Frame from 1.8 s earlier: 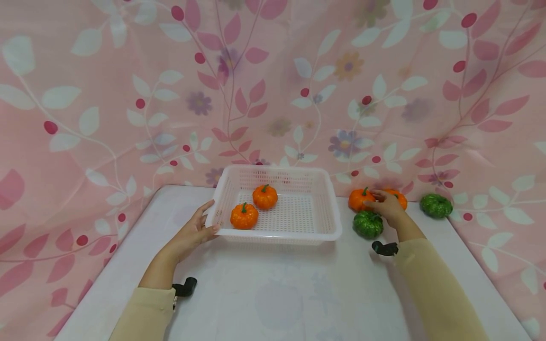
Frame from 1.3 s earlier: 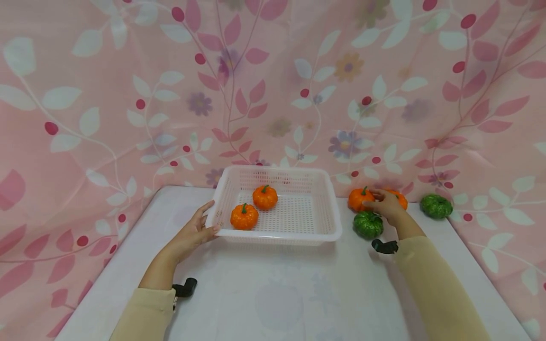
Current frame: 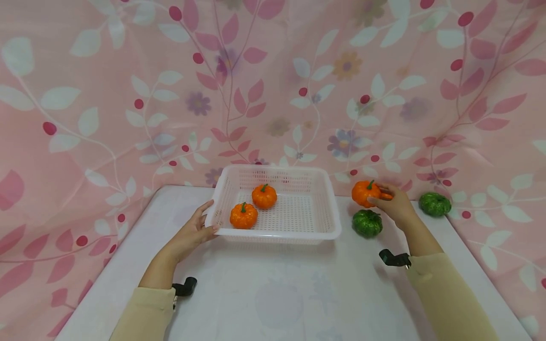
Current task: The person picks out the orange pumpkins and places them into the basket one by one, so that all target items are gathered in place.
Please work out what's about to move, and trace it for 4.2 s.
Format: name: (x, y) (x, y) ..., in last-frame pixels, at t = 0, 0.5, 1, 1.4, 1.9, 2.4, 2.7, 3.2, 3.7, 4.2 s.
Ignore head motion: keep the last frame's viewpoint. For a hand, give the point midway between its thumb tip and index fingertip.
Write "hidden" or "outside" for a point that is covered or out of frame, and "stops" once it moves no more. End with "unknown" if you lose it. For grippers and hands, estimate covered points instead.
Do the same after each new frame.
orange pumpkin with green stem: (366, 194) (366, 195) (366, 197) (363, 200) (353, 201) (340, 199) (332, 198) (317, 198) (303, 198) (294, 205)
right hand: (371, 190) (372, 191) (373, 194) (371, 196) (362, 196) (349, 196) (338, 195) (322, 195) (307, 195) (295, 201)

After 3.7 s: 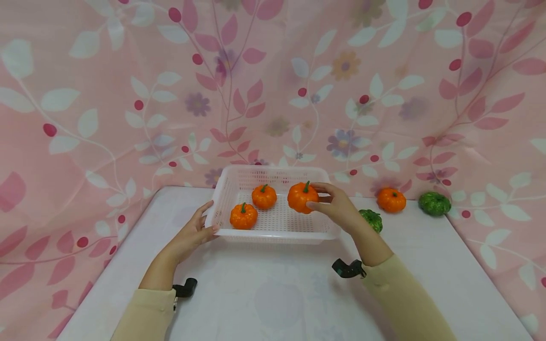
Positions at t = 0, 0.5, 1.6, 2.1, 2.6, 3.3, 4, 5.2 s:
orange pumpkin with green stem: (303, 198) (294, 205) (289, 215) stops
right hand: (307, 195) (295, 201) (289, 211) (288, 216) (289, 216) (288, 214) (292, 208) (333, 197)

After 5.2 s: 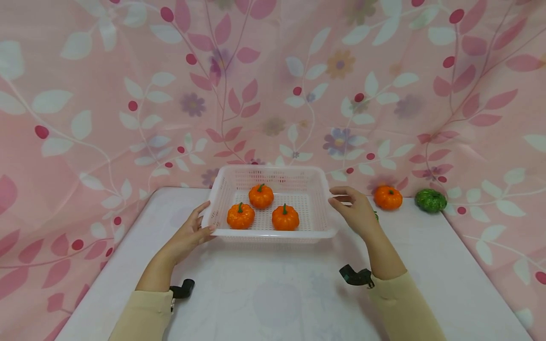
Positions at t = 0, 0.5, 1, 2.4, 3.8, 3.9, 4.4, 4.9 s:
right hand: (329, 196) (351, 198) (374, 203) (396, 199) stops

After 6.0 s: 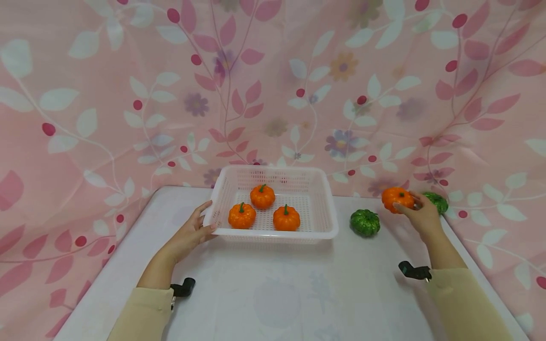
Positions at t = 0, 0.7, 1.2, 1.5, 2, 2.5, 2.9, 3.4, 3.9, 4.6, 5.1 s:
orange pumpkin with short stem: (397, 200) (393, 201) (385, 203) (377, 201) (363, 198) (345, 193) (334, 190) (317, 183) (303, 184) (295, 192) (292, 197)
right hand: (403, 196) (399, 197) (391, 200) unknown

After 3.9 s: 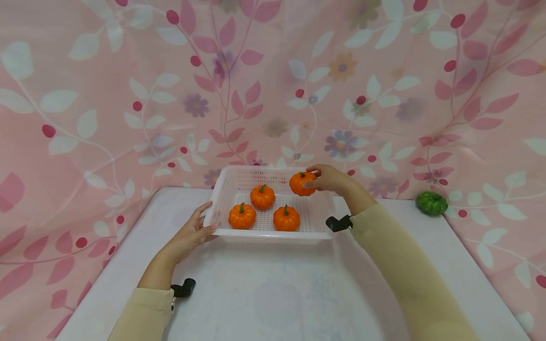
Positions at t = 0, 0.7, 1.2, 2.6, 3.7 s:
orange pumpkin with short stem: (303, 184) (295, 192) (292, 197) stops
right hand: (303, 179) (293, 188) (291, 193) (294, 190) (305, 187)

